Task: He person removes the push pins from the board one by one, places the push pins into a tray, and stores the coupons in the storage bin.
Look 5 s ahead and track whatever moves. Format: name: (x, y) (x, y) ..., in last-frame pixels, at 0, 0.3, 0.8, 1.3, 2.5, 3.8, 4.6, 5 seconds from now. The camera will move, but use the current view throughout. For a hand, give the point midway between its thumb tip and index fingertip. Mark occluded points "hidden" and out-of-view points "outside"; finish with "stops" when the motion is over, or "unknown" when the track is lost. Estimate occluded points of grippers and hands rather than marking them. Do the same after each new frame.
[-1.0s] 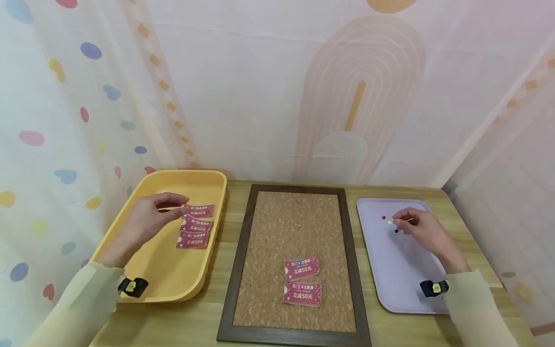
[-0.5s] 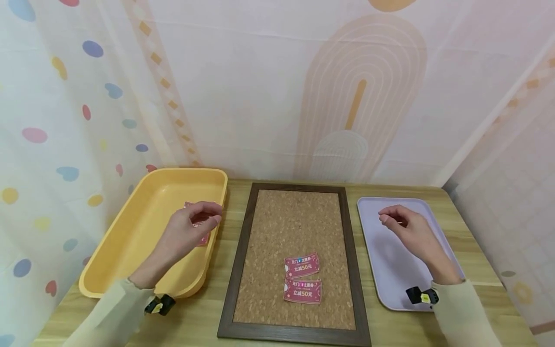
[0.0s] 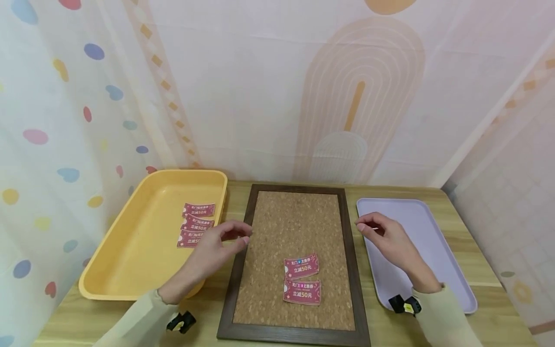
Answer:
left hand: (238, 234) (252, 242) (266, 255) (269, 254) (275, 260) stops
right hand: (344, 224) (332, 231) (314, 240) (298, 248) (287, 256) stops

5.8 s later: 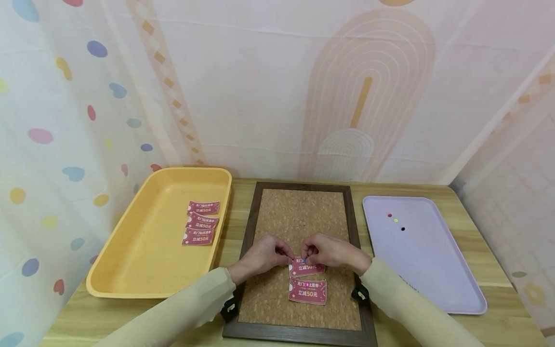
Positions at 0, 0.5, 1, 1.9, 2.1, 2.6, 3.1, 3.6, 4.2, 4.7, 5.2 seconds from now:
pink coupon: (307, 266) (307, 267) (307, 266) (307, 265) (306, 264) (301, 257) (287, 251) (279, 249) (254, 236) (231, 231) (212, 230)
blue push pin: (304, 260) (305, 259) (306, 259) (309, 255) (310, 250) (318, 242) (326, 239) (342, 238) (361, 233) (382, 232) (397, 229)
left hand: (279, 259) (280, 260) (280, 260) (279, 258) (280, 255) (274, 248) (260, 242) (252, 238) (226, 227) (202, 222) (185, 220)
right hand: (293, 259) (293, 258) (293, 259) (297, 252) (299, 246) (305, 239) (313, 238) (329, 237) (349, 233) (369, 233) (384, 229)

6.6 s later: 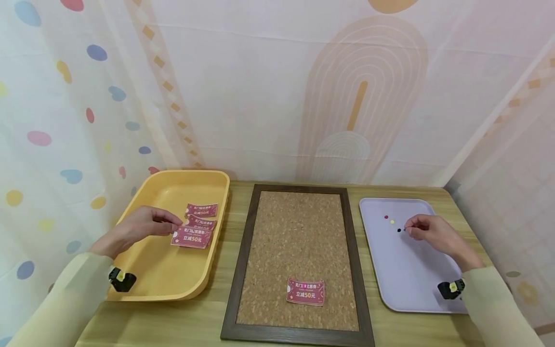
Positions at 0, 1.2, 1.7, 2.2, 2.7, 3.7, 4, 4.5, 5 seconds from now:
left hand: (169, 226) (170, 236) (169, 237) (163, 215) (178, 201) (222, 232) (238, 241) (256, 255) (268, 263)
right hand: (391, 230) (389, 235) (389, 235) (388, 225) (375, 222) (347, 235) (337, 241) (323, 251) (309, 260)

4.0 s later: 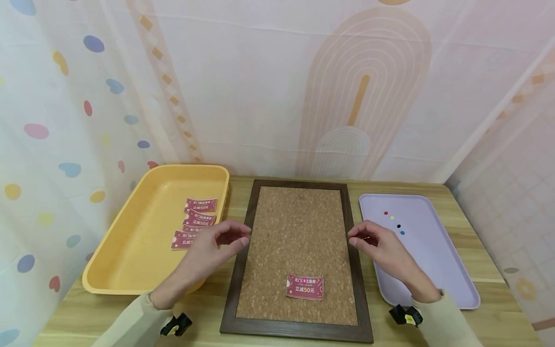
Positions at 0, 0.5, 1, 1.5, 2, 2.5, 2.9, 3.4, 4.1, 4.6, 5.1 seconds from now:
left hand: (238, 236) (255, 250) (267, 258) (274, 264) (277, 270) (279, 273) (280, 275) stops
right hand: (337, 237) (323, 246) (309, 256) (299, 264) (293, 271) (290, 274) (291, 276) stops

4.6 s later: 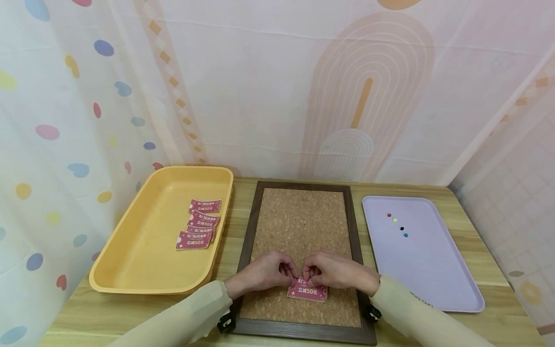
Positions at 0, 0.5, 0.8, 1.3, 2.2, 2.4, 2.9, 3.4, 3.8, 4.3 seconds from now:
pink coupon: (307, 289) (307, 289) (307, 289) (307, 289) (305, 291) (304, 289) (297, 276) (281, 259) (263, 250) (243, 237)
pink push pin: (306, 280) (306, 280) (306, 280) (307, 280) (313, 266) (318, 258) (329, 242) (338, 237) (349, 233) (363, 232)
left hand: (282, 280) (282, 280) (281, 279) (282, 279) (281, 275) (281, 274) (274, 261) (256, 246) (238, 237) (216, 229)
right hand: (295, 281) (296, 280) (295, 281) (296, 281) (301, 263) (306, 255) (316, 241) (327, 237) (336, 233) (350, 232)

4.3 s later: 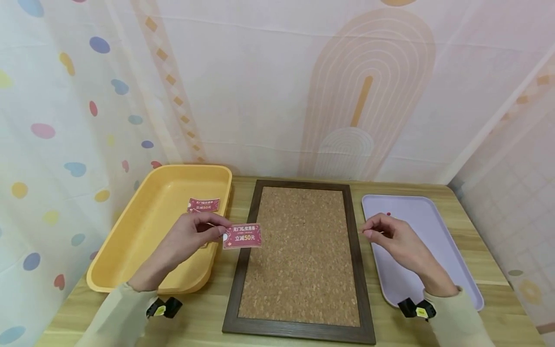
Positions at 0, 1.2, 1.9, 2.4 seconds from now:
pink coupon: (242, 236) (205, 220) (197, 226) (195, 233)
pink push pin: (362, 231) (396, 228) (405, 229) (405, 237)
left hand: (215, 228) (181, 210) (174, 217) (175, 224)
right hand: (350, 231) (383, 228) (391, 230) (391, 237)

